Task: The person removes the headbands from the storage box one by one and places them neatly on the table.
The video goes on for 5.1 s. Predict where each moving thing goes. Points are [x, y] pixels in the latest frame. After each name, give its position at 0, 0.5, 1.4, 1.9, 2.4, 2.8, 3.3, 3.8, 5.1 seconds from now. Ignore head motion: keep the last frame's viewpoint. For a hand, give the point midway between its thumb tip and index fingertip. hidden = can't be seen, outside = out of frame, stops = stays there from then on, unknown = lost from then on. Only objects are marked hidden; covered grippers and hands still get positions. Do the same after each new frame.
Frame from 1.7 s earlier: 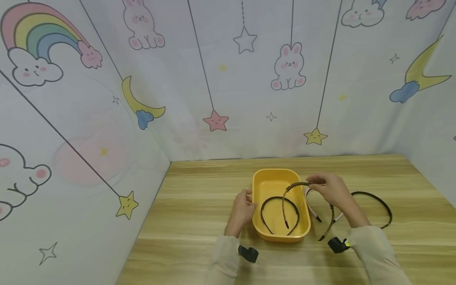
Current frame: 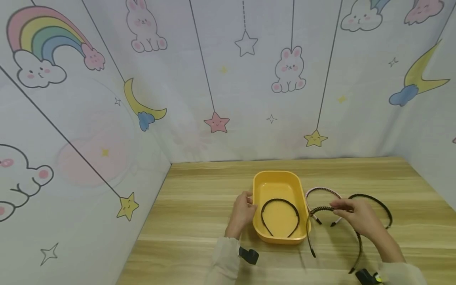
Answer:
brown patterned headband: [329, 208] [333, 216] [331, 227] stops
right hand: [324, 206] [329, 214] [325, 225] [324, 225] [324, 223] [315, 207] [297, 190] [281, 187] [275, 197]

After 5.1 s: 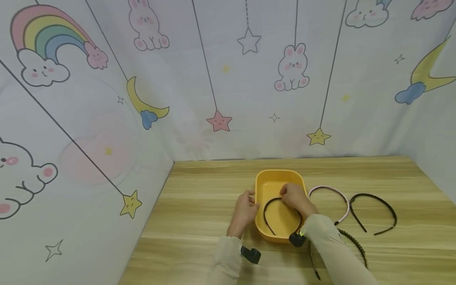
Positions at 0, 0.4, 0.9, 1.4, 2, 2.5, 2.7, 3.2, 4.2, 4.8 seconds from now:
thin black ridged headband: [279, 199] [277, 198] [276, 192] [278, 184] [288, 181] [304, 184] [309, 186] [325, 197] [369, 226] [382, 235]
right hand: [277, 196] [276, 197] [274, 191] [277, 183] [287, 180] [302, 182] [307, 185] [323, 196] [366, 224] [379, 233]

